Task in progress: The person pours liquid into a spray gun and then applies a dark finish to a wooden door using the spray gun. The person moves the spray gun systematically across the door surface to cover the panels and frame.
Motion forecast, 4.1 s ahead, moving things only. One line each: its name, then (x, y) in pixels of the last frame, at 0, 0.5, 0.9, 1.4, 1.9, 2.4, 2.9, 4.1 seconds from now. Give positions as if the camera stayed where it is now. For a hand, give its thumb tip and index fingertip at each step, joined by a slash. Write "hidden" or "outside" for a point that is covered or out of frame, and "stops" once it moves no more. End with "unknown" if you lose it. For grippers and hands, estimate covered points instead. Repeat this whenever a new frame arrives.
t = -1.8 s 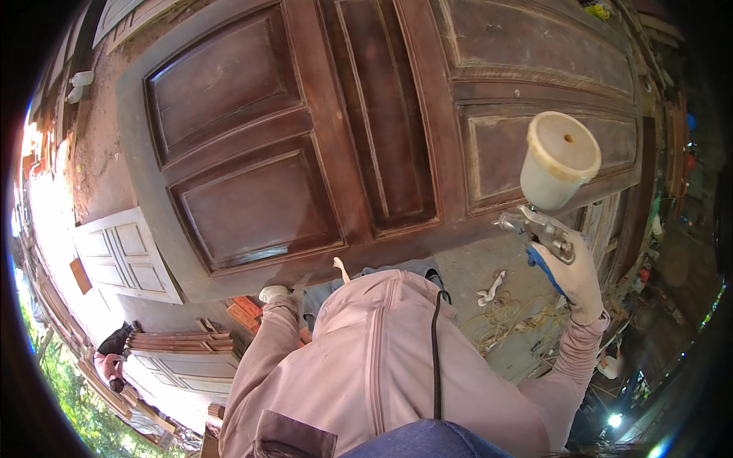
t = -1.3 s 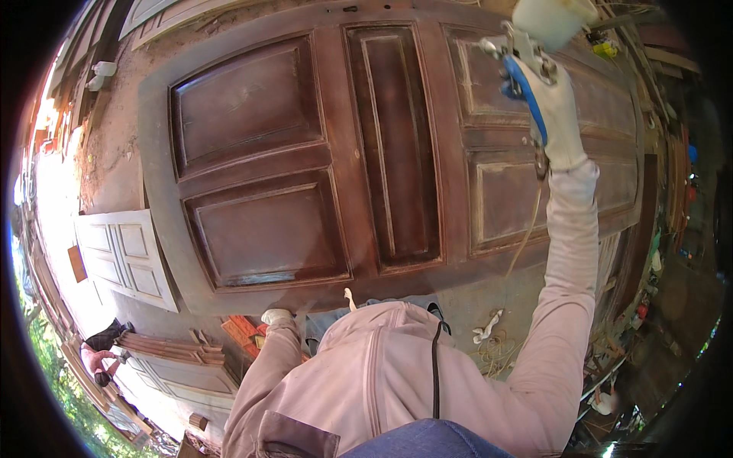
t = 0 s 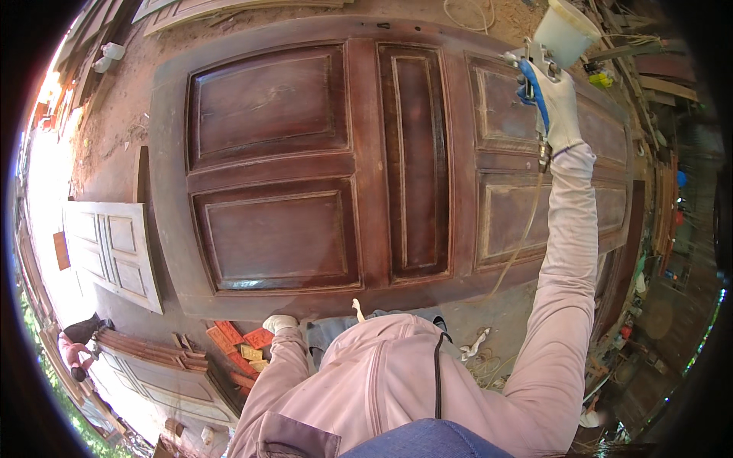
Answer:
metal spray gun with white cup: (543, 56) (516, 104) (487, 165) (465, 86) (466, 245) (457, 352) (506, 350) (511, 199)
translucent air hose: (523, 237) (482, 272) hidden hidden hidden hidden hidden hidden
left hand: (297, 324)/(290, 324) (269, 329)/(264, 325) (253, 320)/(249, 320) (254, 329)/(249, 329) (252, 329)/(246, 328) (250, 322)/(243, 321) (245, 314)/(237, 312) (269, 353)/(278, 339)
right hand: (523, 59)/(522, 65) (495, 109)/(500, 108) (467, 182)/(482, 162) (442, 99)/(460, 85) (444, 257)/(462, 241) (435, 361)/(454, 348) (478, 363)/(487, 351) (509, 221)/(501, 211)

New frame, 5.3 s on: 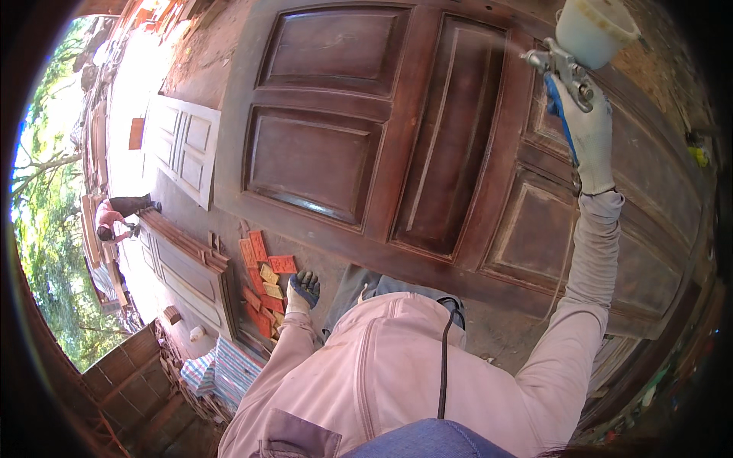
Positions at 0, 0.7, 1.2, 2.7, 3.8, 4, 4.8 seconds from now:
metal spray gun with white cup: (566, 64) (487, 40) (476, 78) (379, 75) (403, 415) outside (540, 378)
translucent air hose: (560, 281) (544, 326) (521, 325) hidden (304, 317) (318, 438) (442, 402)
left hand: (297, 273)/(300, 276) (305, 276)/(314, 272) (314, 302)/(321, 298) (314, 290)/(320, 288) (329, 326)/(345, 295) (362, 404)/(388, 391) (414, 349)/(406, 337)
right hand: (550, 80)/(555, 68) (484, 68)/(492, 40) (473, 108)/(469, 76) (364, 87)/(366, 70) (376, 413)/(414, 399) outside (523, 385)/(537, 370)

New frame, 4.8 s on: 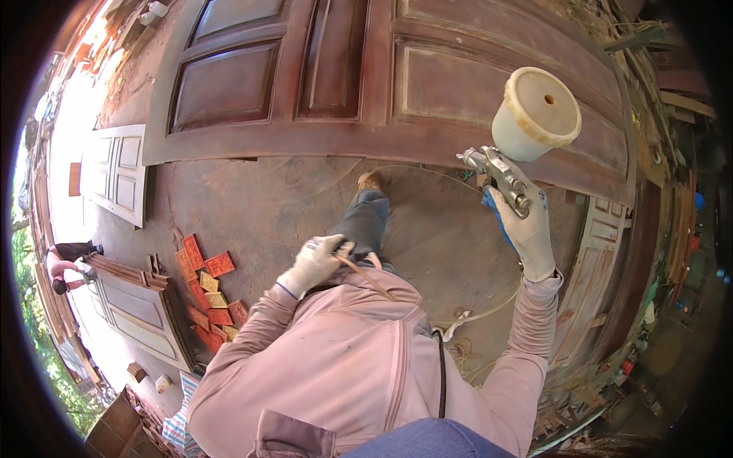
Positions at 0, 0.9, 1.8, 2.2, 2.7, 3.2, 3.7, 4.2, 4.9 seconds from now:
metal spray gun with white cup: (505, 163) (487, 107) (471, 42) (468, 14) (461, 35) (468, 13) outside (491, 41) (589, 77)
translucent air hose: (418, 317) (481, 211) (520, 223) (519, 205) (518, 212) (517, 205) (516, 196) (513, 220) (511, 236)
left hand: (352, 245)/(341, 242) (439, 105)/(455, 115) (414, 214)/(408, 218) (408, 209)/(402, 212) (408, 200)/(405, 208) (406, 201)/(403, 205) (403, 195)/(397, 199) (394, 194)/(388, 201) (382, 186)/(378, 184)
right hand: (493, 186)/(494, 155) (491, 134)/(482, 108) (480, 64)/(460, 50) (471, 32)/(458, 14) (467, 56)/(452, 41) (469, 29)/(459, 14) (472, 10)/(470, 10) (493, 54)/(491, 49) (578, 76)/(576, 78)

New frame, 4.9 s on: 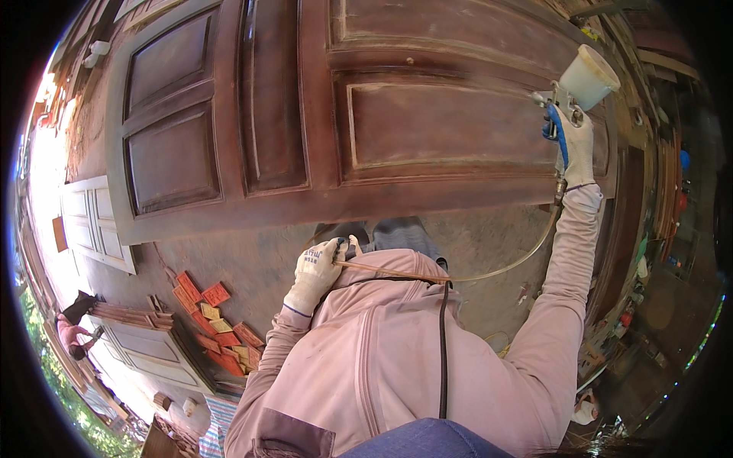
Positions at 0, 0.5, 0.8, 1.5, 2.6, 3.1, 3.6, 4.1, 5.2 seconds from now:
metal spray gun with white cup: (567, 103) (502, 54) (448, 23) (593, 94) (571, 71) (627, 120) (642, 138) (639, 147) (643, 203)
translucent air hose: (472, 279) (465, 283) (462, 270) (540, 257) (539, 255) (581, 247) (587, 235) (576, 248) (563, 265)
left hand: (343, 248)/(339, 242) (345, 253)/(341, 249) (346, 255)/(341, 254) (442, 231)/(435, 227) (464, 222)/(458, 218) (514, 217)/(508, 212) (524, 216)/(515, 210) (516, 217)/(507, 213) (509, 206)/(500, 204)
right hand: (554, 103)/(551, 102) (492, 62)/(488, 62) (438, 30)/(430, 33) (585, 96)/(582, 96) (571, 79)/(560, 75) (622, 120)/(620, 120) (635, 134)/(635, 134) (634, 144)/(632, 144) (638, 196)/(636, 197)

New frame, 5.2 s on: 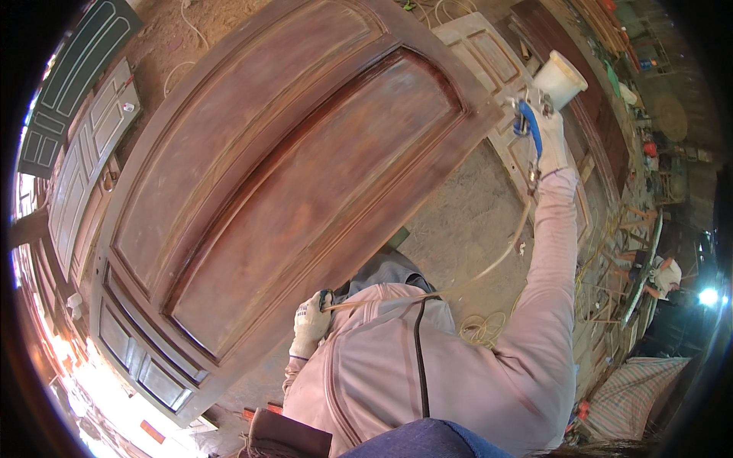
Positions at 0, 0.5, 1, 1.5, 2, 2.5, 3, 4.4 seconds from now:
metal spray gun with white cup: (538, 104) (497, 54) (536, 93) (461, 105) (509, 57) (398, 140) (231, 283) (404, 247)
translucent air hose: (464, 284) (465, 254) (505, 285) (512, 287) (523, 270) (494, 319) (418, 352) (424, 359)
left hand: (329, 297)/(327, 295) (350, 298)/(346, 291) (371, 287)/(368, 283) (380, 292)/(376, 284) (394, 290)/(390, 282) (357, 336)/(354, 328) (330, 372)/(325, 364) (334, 365)/(331, 357)
right hand: (521, 102)/(521, 104) (486, 61)/(496, 53) (525, 106)/(527, 98) (466, 114)/(467, 115) (501, 69)/(503, 69) (399, 160)/(404, 152) (240, 298)/(246, 280) (401, 267)/(401, 243)

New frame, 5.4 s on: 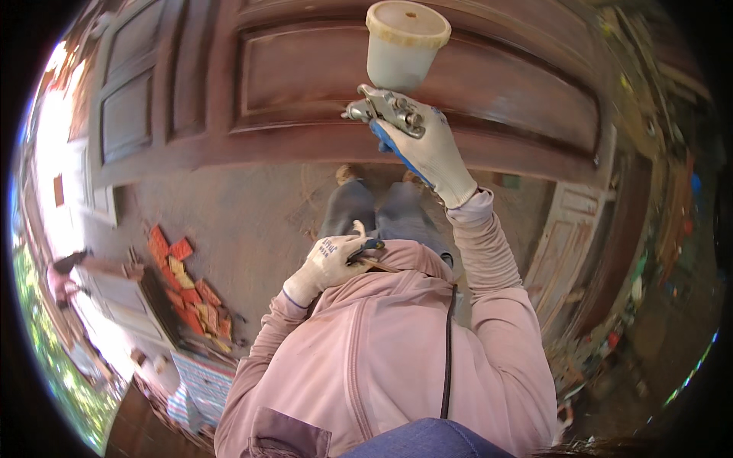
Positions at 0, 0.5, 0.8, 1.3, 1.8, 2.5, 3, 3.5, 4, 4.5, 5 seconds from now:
metal spray gun with white cup: (392, 101) (589, 187) (617, 203) (605, 203) (597, 159) outside outside outside (624, 51) (640, 94) (588, 45)
translucent air hose: (401, 271) (498, 302) (521, 296) (535, 291) (538, 273) (449, 173) (447, 147) (535, 181) (589, 205) (592, 188) (551, 205)
left hand: (369, 263)/(373, 244) (429, 263)/(441, 251) (461, 261)/(471, 249) (474, 251)/(484, 241) (470, 244)/(471, 228) (324, 209)/(323, 202) (313, 190)/(315, 185) (383, 173)/(379, 163) (489, 178)/(482, 162) (494, 169)/(485, 154) (422, 166)/(414, 155)
right hand: (376, 122)/(369, 102) (576, 191)/(581, 181) (607, 202)/(609, 201) (600, 210)/(597, 205) (597, 172)/(590, 164) outside outside outside (613, 48)/(613, 51) (630, 88)/(630, 92) (579, 48)/(576, 46)

